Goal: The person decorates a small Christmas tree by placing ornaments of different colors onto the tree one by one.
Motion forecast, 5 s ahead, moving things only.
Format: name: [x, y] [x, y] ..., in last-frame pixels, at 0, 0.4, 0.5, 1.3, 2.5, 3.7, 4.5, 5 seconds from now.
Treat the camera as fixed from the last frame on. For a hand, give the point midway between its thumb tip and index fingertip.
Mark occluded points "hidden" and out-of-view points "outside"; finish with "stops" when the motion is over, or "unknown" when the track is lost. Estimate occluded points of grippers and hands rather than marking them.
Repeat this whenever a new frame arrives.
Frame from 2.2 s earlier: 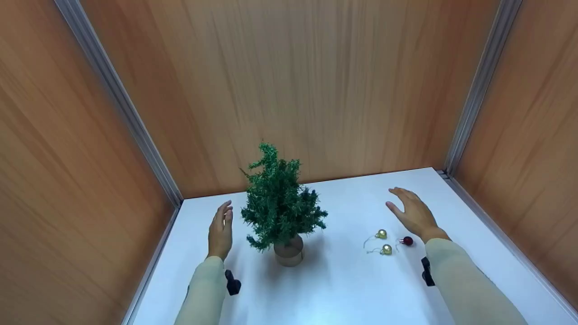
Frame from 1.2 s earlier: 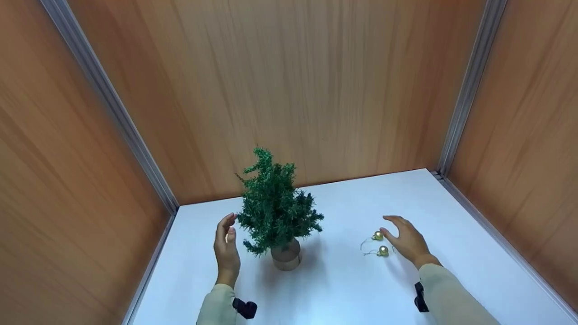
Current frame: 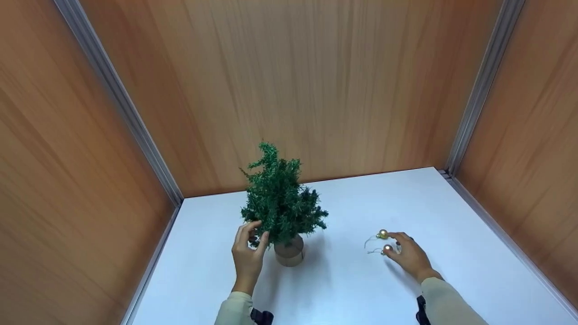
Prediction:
small gold ball ornament: [387, 249] [387, 249] [387, 249] [387, 249] [388, 251] [390, 247] [389, 239] [390, 236]

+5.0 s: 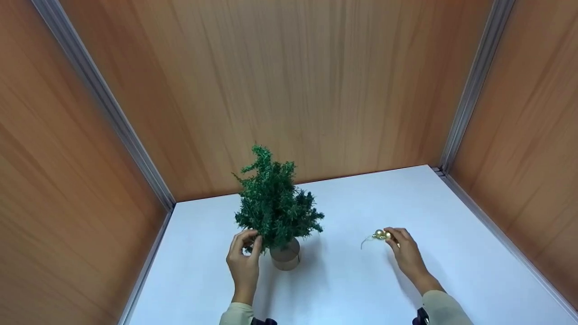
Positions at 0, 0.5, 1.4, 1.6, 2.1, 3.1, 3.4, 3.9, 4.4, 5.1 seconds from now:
small gold ball ornament: [387, 237] [384, 236] [387, 229] [387, 227] [385, 226] [369, 226] [365, 226] [359, 225] [357, 227] [353, 229]
right hand: [381, 235] [377, 236] [380, 228] [380, 227] [377, 226] [361, 226] [357, 225] [352, 224] [349, 227] [345, 229]

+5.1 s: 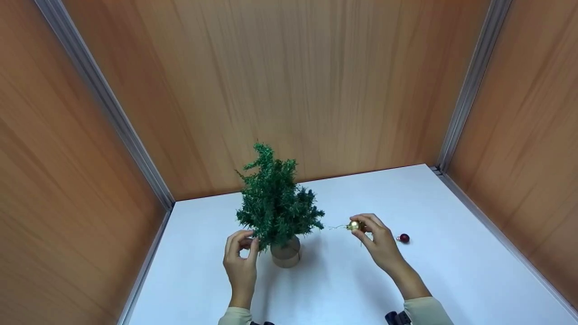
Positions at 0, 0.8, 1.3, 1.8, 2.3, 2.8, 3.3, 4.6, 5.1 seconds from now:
small gold ball ornament: [354, 226] [347, 227] [340, 228] [333, 231] [328, 233] [322, 236] [317, 238] [309, 239] [309, 241]
left hand: [251, 236] [250, 236] [253, 235] [252, 237] [251, 238] [250, 239] [248, 239] [283, 248] [289, 244]
right hand: [346, 226] [339, 227] [333, 229] [326, 231] [320, 233] [314, 235] [309, 237] [302, 239] [303, 241]

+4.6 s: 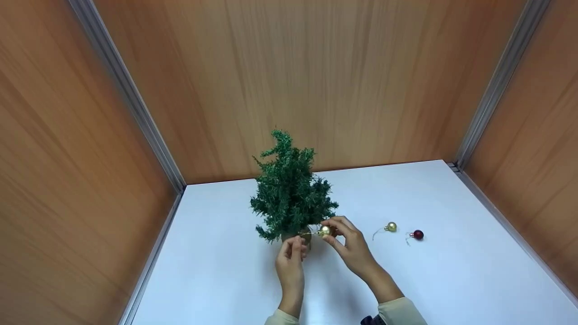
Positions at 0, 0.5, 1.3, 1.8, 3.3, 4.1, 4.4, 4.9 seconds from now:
small gold ball ornament: [324, 231] [324, 233] [323, 234] [323, 236] [315, 240] [315, 246] stops
left hand: [297, 238] [303, 234] [304, 234] [302, 234] [307, 231] [307, 234] stops
right hand: [317, 230] [318, 232] [314, 234] [316, 235] [316, 243] [310, 234] stops

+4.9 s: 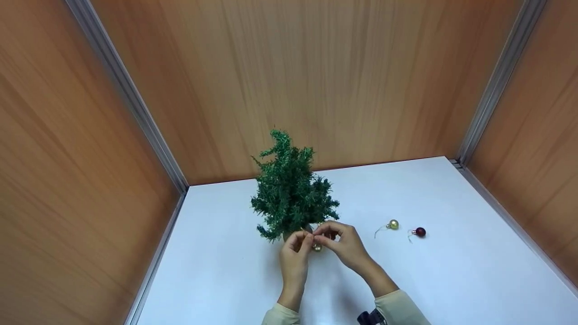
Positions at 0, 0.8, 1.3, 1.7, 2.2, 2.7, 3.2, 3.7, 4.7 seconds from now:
small gold ball ornament: [317, 246] [319, 247] [318, 247] [315, 247] [310, 247] [303, 246] [296, 244] [287, 241] [277, 239]
left hand: [308, 235] [306, 236] [307, 238] [306, 239] [299, 240] [290, 238] [282, 235] [275, 232] [267, 229]
right hand: [309, 237] [310, 236] [309, 236] [308, 236] [299, 236] [295, 235] [288, 232] [281, 231] [272, 230]

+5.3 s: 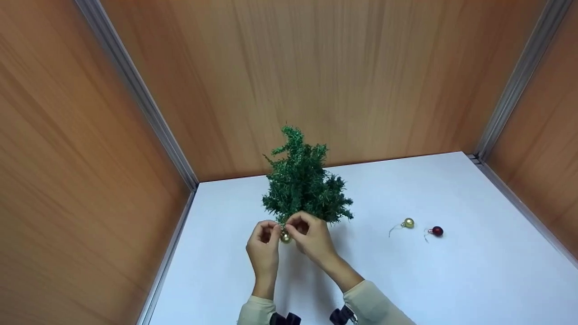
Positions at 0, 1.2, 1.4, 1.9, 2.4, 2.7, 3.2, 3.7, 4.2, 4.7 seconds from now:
right hand: [282, 226] [280, 220] [280, 220] [282, 222] [283, 225] [283, 225] [284, 228] [290, 231] [311, 227] [385, 218]

